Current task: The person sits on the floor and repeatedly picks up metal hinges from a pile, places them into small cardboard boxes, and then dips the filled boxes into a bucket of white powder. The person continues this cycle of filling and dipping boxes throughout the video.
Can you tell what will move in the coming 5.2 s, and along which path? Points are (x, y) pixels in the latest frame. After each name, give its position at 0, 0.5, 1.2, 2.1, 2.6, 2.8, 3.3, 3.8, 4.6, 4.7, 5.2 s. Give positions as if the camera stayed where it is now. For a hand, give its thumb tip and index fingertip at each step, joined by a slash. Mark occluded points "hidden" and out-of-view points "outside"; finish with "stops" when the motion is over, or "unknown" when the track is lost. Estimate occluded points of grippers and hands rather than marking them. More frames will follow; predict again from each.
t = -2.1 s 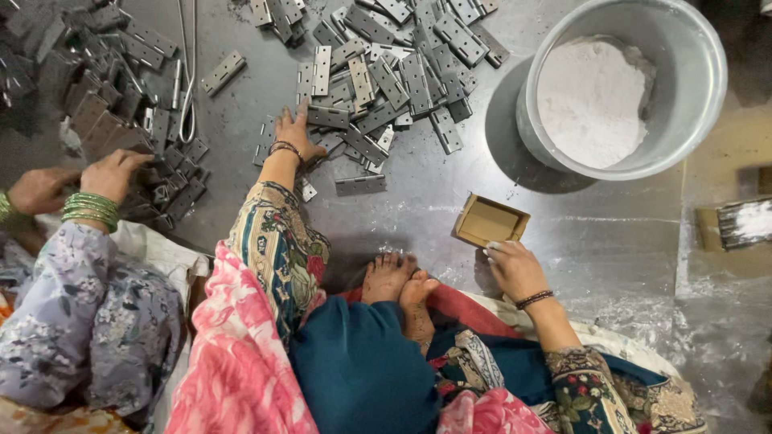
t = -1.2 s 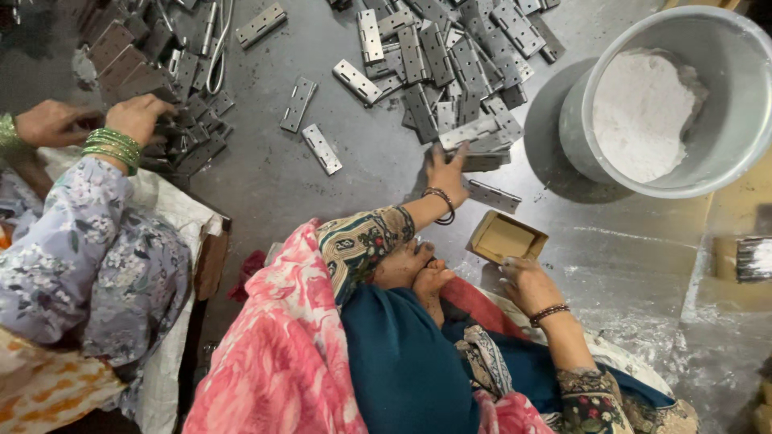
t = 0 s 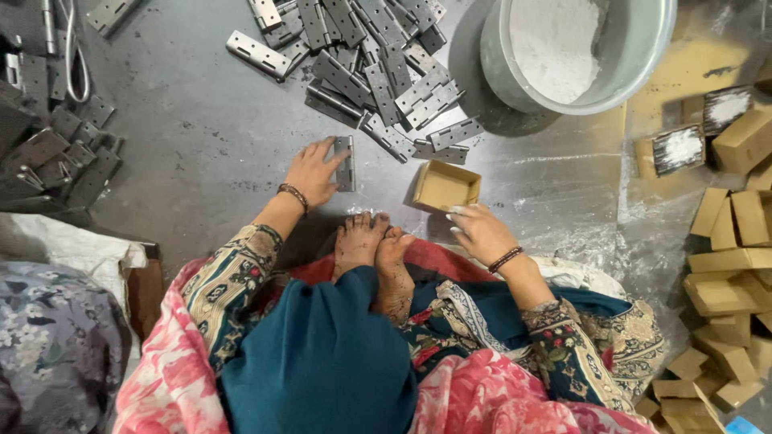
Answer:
small cardboard box: (446, 188) (386, 191) (379, 186) (376, 186) (378, 191) (376, 187) (380, 184) (377, 188) (373, 190) (378, 187) (372, 193)
metal hinge: (442, 152) (442, 152) (440, 160) (374, 211) (379, 215) (380, 211) hidden hidden hidden hidden hidden
metal hinge: (388, 137) (388, 137) (388, 137) (388, 137) (386, 137) (425, 147) (375, 199) hidden hidden hidden hidden
metal hinge: (455, 134) (455, 134) (455, 134) (455, 134) (455, 134) (455, 134) (455, 134) (440, 124) (386, 173) (373, 196) hidden
metal hinge: (344, 163) (367, 153) (354, 146) (354, 146) (354, 146) (354, 146) (354, 146) (354, 146) (354, 146) (354, 146) (347, 148)
left hand: (335, 185)/(348, 150) (357, 149)/(361, 138) (352, 215)/(357, 208) (356, 216)/(367, 196) (360, 214)/(363, 203) (358, 212)/(358, 204) (359, 213)/(368, 201) stops
right hand: (456, 232)/(452, 216) (425, 219)/(412, 208) (447, 178)/(454, 166) (381, 211)/(378, 205) (407, 160)/(407, 141) (440, 168)/(444, 161) (385, 203)/(386, 201) (444, 142)/(449, 112) (399, 191)/(400, 184) (383, 200)/(384, 197) (364, 157)/(367, 148)

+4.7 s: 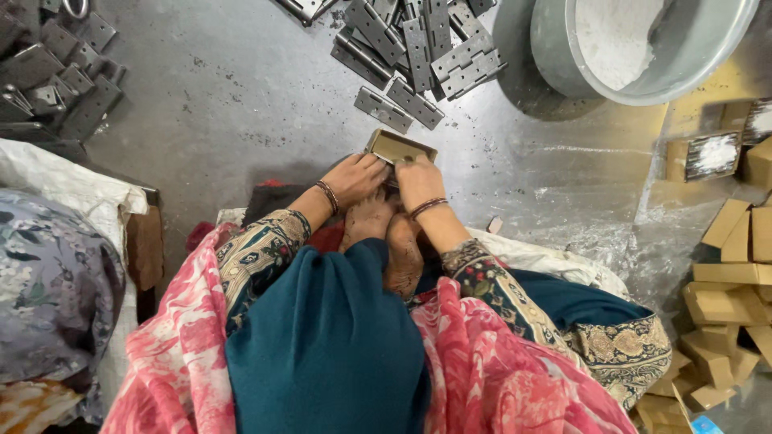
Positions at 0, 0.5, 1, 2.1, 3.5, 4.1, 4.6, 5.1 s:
metal hinge: (415, 104) (415, 104) (415, 104) (396, 88) (408, 166) hidden hidden hidden
metal hinge: (472, 72) (472, 72) (472, 72) (472, 72) (472, 72) (453, 82) (471, 141) (454, 147)
metal hinge: (461, 57) (461, 57) (461, 57) (461, 57) (461, 57) (442, 68) (476, 124) (483, 127)
left hand: (374, 184)/(385, 168) (379, 185)/(391, 164) (376, 181)/(388, 162) (378, 185)/(391, 159) (376, 187)/(391, 163) (393, 192)/(411, 163) (393, 193)/(409, 165) (387, 185)/(405, 162)
right hand: (404, 170)/(404, 167) (392, 121)/(396, 112) (389, 123)/(392, 101) (417, 120)/(421, 100) (402, 178)/(400, 163) (464, 103)/(453, 54) (475, 166)/(496, 133) (458, 152)/(462, 147)

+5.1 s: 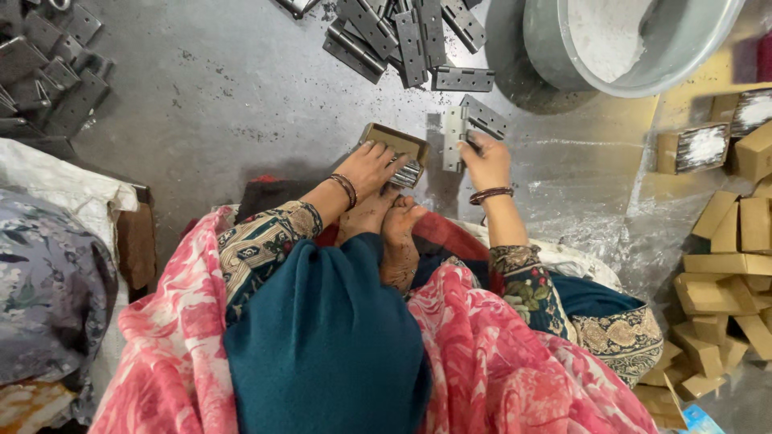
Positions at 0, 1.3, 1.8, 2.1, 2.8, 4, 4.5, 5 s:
metal hinge: (485, 118) (445, 119) (395, 143) hidden hidden hidden hidden hidden
metal hinge: (463, 80) (463, 80) (463, 80) (460, 78) (394, 134) hidden hidden hidden
metal hinge: hidden hidden hidden hidden (451, 71) (440, 80) (468, 132) (397, 136)
left hand: (388, 177)/(406, 154) (375, 174)/(395, 145) (378, 172)/(395, 139) (374, 173)/(393, 138) (373, 170)/(388, 144) (370, 172)/(384, 137) stops
right hand: (460, 144)/(463, 138) (449, 145)/(454, 141) (406, 164)/(407, 159) (465, 104)/(472, 67) (414, 154)/(413, 146) (437, 93)/(450, 67) (478, 153)/(482, 144) (426, 158)/(420, 140)

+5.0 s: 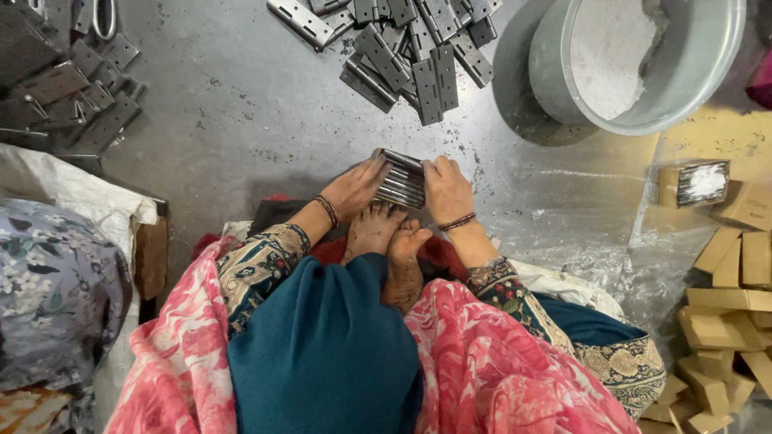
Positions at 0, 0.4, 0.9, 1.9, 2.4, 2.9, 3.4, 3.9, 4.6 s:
small cardboard box: (399, 180) (403, 181) (402, 176) (401, 178) (388, 181) (399, 171) (417, 170) (426, 169) (431, 154)
metal hinge: (427, 92) (427, 92) (425, 85) (414, 175) (389, 168) hidden hidden hidden hidden
left hand: (376, 194)/(388, 165) (371, 190)/(387, 156) (374, 189)/(386, 157) (376, 191)/(395, 159) (373, 166)/(369, 156) (378, 159)/(378, 140) (375, 195)/(381, 133) (374, 187)/(387, 137) (391, 170)/(397, 127)
right hand: (430, 180)/(425, 164) (424, 166)/(422, 157) (420, 114)/(443, 86) (443, 190)/(444, 178) (410, 182)/(411, 168) (423, 170)/(429, 156) (604, 69)/(612, 54) (553, 67)/(550, 59) (550, 96)/(553, 88)

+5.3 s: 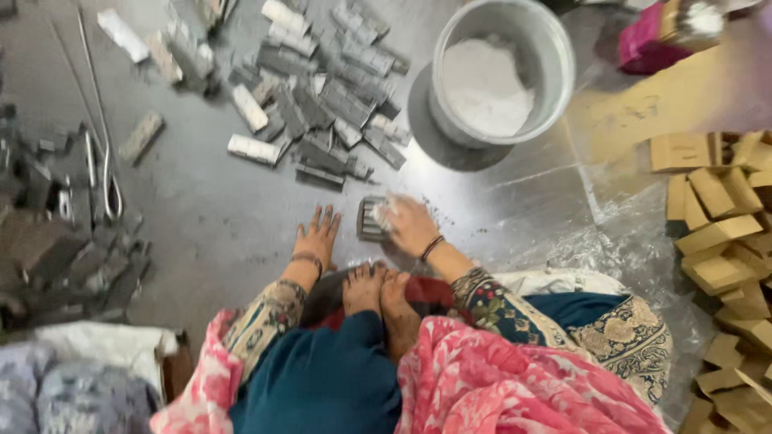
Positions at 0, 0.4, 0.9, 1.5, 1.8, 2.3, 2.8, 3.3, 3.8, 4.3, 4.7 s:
small cardboard box: (379, 219) (386, 212) (546, 141) (625, 122) stops
small cardboard box: hidden hidden hidden hidden hidden hidden hidden (539, 221) (555, 234) (515, 225) (464, 227)
small cardboard box: hidden hidden hidden hidden hidden hidden hidden (562, 216) (577, 236) (544, 231) (495, 228)
small cardboard box: hidden hidden hidden (674, 188) (674, 188) (674, 188) (624, 202) (609, 193) stops
left hand: (335, 271)/(338, 214) (322, 259)/(328, 201) (317, 257)/(320, 201) (314, 256)/(321, 200) (313, 253)/(318, 198) (314, 252)/(321, 197) (316, 257)/(321, 201) (321, 261)/(328, 205) (302, 262)/(317, 209) (320, 240)/(333, 214) (453, 257)/(488, 191)
right hand: (393, 232)/(380, 210) (374, 234)/(354, 203) (525, 163)/(520, 151) (665, 214)/(705, 214) (637, 208)/(666, 197) (634, 211)/(655, 204) (616, 215)/(630, 211) (566, 223)/(578, 216) (588, 241)/(591, 235) (551, 229)/(554, 226) (497, 222)/(491, 221)

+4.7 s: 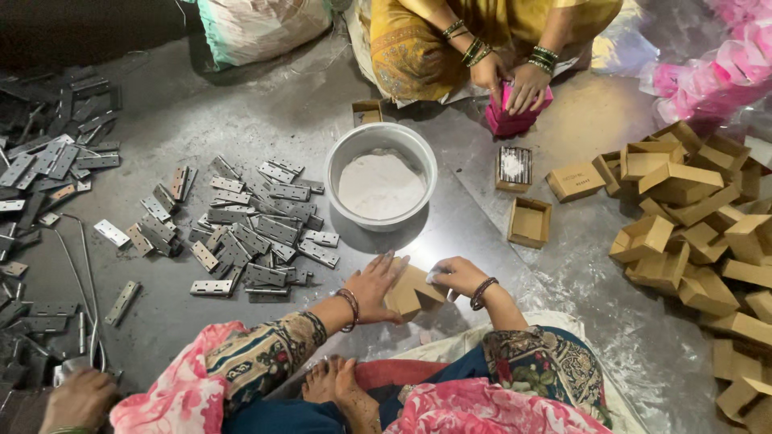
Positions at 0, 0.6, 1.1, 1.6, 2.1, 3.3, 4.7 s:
small cardboard box: (402, 293) (374, 294) (354, 318) (374, 312) (363, 287) (370, 320) (371, 312)
small cardboard box: (427, 285) (416, 283) (503, 263) stops
left hand: (398, 324)/(405, 255) (384, 325)/(378, 262) (357, 342)/(356, 276) (369, 335)/(369, 274) (323, 287)/(338, 255) (310, 271)/(288, 231) (366, 177)/(368, 145)
right hand: (431, 279)/(430, 280) (430, 279)/(427, 277) (464, 274)/(467, 265) (391, 309)/(390, 290) (393, 299)/(384, 287) (389, 316)/(392, 316) (388, 312)/(391, 312)

